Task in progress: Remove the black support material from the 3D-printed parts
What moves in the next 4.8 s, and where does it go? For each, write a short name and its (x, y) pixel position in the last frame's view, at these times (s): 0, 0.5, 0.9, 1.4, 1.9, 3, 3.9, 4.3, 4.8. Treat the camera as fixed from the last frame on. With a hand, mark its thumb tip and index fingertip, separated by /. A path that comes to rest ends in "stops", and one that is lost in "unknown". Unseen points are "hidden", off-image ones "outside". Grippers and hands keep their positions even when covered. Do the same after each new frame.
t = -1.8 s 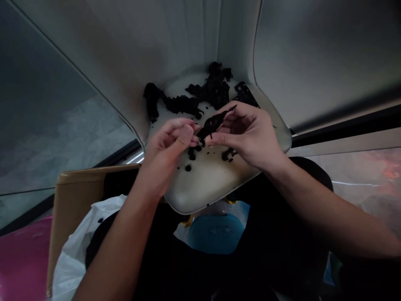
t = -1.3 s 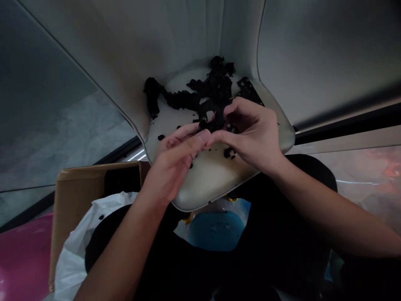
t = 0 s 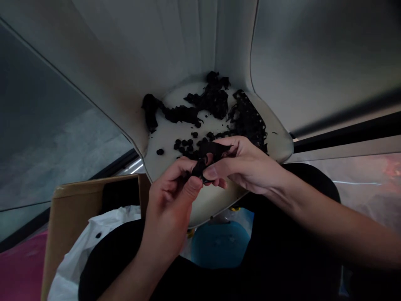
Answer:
small ragged black piece: (207, 156) (211, 153) (213, 147) (206, 161) (213, 167) (201, 149) (230, 165) (196, 156) (225, 129)
left hand: (207, 171)/(210, 170) (209, 166)/(207, 162) (202, 160)/(200, 155) (202, 172)/(203, 177) (203, 192)/(204, 196) (229, 146)/(208, 154) (266, 166)/(228, 178) (225, 164)/(205, 174) (244, 132)/(231, 122)
right hand: (203, 182)/(207, 168) (212, 183)/(216, 167) (202, 177)/(218, 160) (195, 189)/(212, 176) (226, 161)/(231, 157) (225, 163)/(220, 140) (255, 188)/(265, 175) (268, 172)/(271, 158) (265, 142)/(263, 129)

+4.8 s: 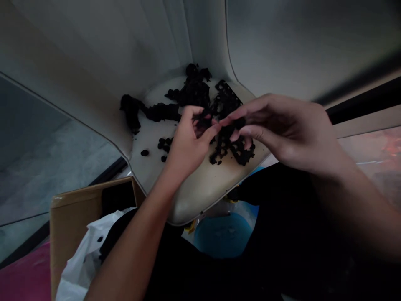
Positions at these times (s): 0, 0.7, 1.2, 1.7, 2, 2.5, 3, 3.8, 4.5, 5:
left hand: (222, 125)/(208, 116) (225, 122)/(230, 120) (226, 132)/(225, 134) (201, 149)/(203, 150) (196, 151)/(195, 151) (207, 163)/(201, 160) (205, 146)/(198, 140) (192, 152)/(185, 145) (190, 181)/(192, 191) (173, 204)/(181, 212)
right hand: (237, 134)/(232, 121) (247, 130)/(257, 102) (229, 138)/(233, 120) (209, 152)/(201, 138) (192, 157)/(196, 148) (187, 162)/(206, 162) (193, 155)/(210, 151) (184, 167)/(199, 154) (196, 195)/(202, 186) (207, 204)/(196, 192)

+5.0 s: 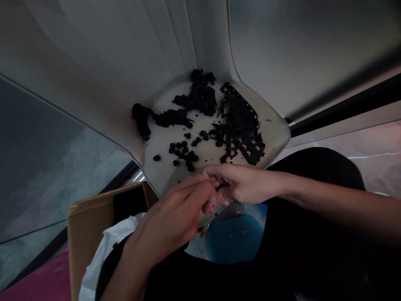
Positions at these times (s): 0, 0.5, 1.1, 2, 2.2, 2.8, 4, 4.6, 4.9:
handful of small round black parts: (184, 153) (184, 153) (184, 153) (184, 153) (184, 153) (184, 153) (191, 154) (190, 147) (188, 147)
left hand: (190, 206)/(200, 213) (197, 228)/(197, 253) (213, 128)/(206, 123) (220, 124)/(230, 116) (218, 123)/(230, 111) (176, 131)/(179, 128) (199, 148)/(191, 133) (195, 144)/(190, 135) (194, 146)/(191, 134)
right hand: (224, 204)/(213, 193) (231, 216)/(228, 197) (221, 186)/(210, 176) (228, 156)/(225, 152) (228, 147)/(223, 145) (218, 145)/(216, 146) (203, 142)/(195, 140) (207, 138)/(196, 133) (206, 139)/(203, 131)

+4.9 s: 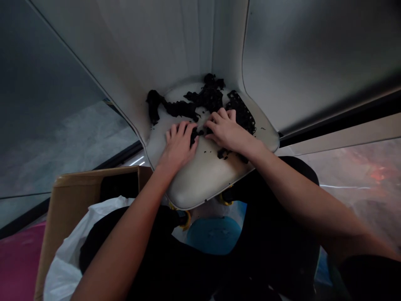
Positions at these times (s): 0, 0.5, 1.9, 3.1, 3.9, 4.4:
handful of small round black parts: (192, 135) (189, 135) (158, 129) (157, 131) (109, 131) (77, 130)
few small round black parts: (207, 131) (204, 130) (187, 134) hidden (182, 119) hidden
left hand: (195, 138)/(195, 127) (191, 139)/(190, 127) (166, 123)/(167, 131) (156, 118)/(163, 127) (113, 113)/(113, 122) (94, 103)/(100, 117)
right hand: (207, 134)/(205, 127) (201, 132)/(200, 127) (190, 134)/(182, 132) (189, 119)/(181, 118) (183, 95)/(179, 109) (158, 138)/(167, 130)

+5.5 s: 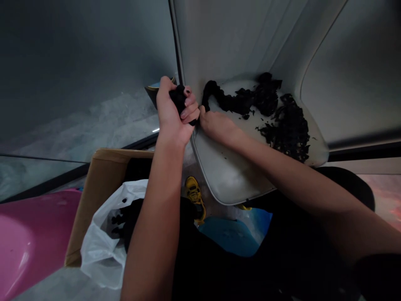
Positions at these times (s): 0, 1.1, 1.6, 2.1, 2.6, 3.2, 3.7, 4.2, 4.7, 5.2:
handful of small round black parts: (179, 100) (188, 102) (190, 104) (90, 221) (135, 221) (134, 218) hidden hidden hidden hidden
few small round black parts: hidden hidden (241, 125) (115, 197) (133, 211) hidden hidden hidden hidden hidden
crumpled black support strip: (263, 98) (263, 98) (263, 98) (263, 98) (263, 98) (263, 98) (263, 98) (263, 98) (259, 98) (303, 69)
left hand: (176, 76)/(178, 93) (184, 82)/(187, 95) (189, 81)/(190, 99) (69, 204)/(71, 225) (119, 219)/(127, 211) (130, 221)/(134, 213) (121, 220)/(124, 204) (222, 152)/(230, 152) (245, 116)/(236, 115) (267, 109)/(262, 92)
right hand: (205, 117)/(202, 120) (242, 118)/(248, 112) (232, 115)/(229, 121) (98, 193)/(105, 204) (113, 224)/(122, 222) (102, 208)/(118, 218) (136, 207)/(148, 200) (252, 110)/(252, 103) (258, 110)/(257, 102) (322, 57)/(299, 55)

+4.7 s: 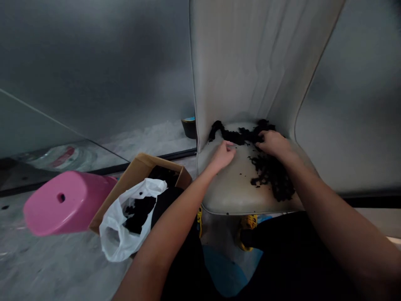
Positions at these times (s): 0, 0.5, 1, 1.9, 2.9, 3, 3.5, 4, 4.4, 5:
crumpled black support strip: (256, 135) (268, 120) (299, 119) (278, 124) (244, 144) (248, 149) (178, 131) (219, 119) hidden hidden
torn black support fragment: hidden hidden hidden hidden hidden hidden (330, 141) (296, 134) (283, 134) (250, 150)
left hand: (238, 146)/(234, 145) (254, 143)/(251, 131) (266, 145)/(258, 141) (269, 147)/(264, 123) (213, 103)/(211, 116) (223, 105)/(214, 119) (161, 103)/(166, 118) (206, 78)/(220, 92) (266, 119)/(253, 103) (251, 158)/(242, 152)
right hand: (255, 144)/(256, 138) (276, 115)/(268, 112) (346, 100)/(333, 103) (291, 107)/(290, 110) (281, 146)/(282, 158) (287, 138)/(285, 150) (327, 135)/(337, 150) (293, 127)/(300, 141) (282, 133)/(286, 144) (248, 152)/(246, 158)

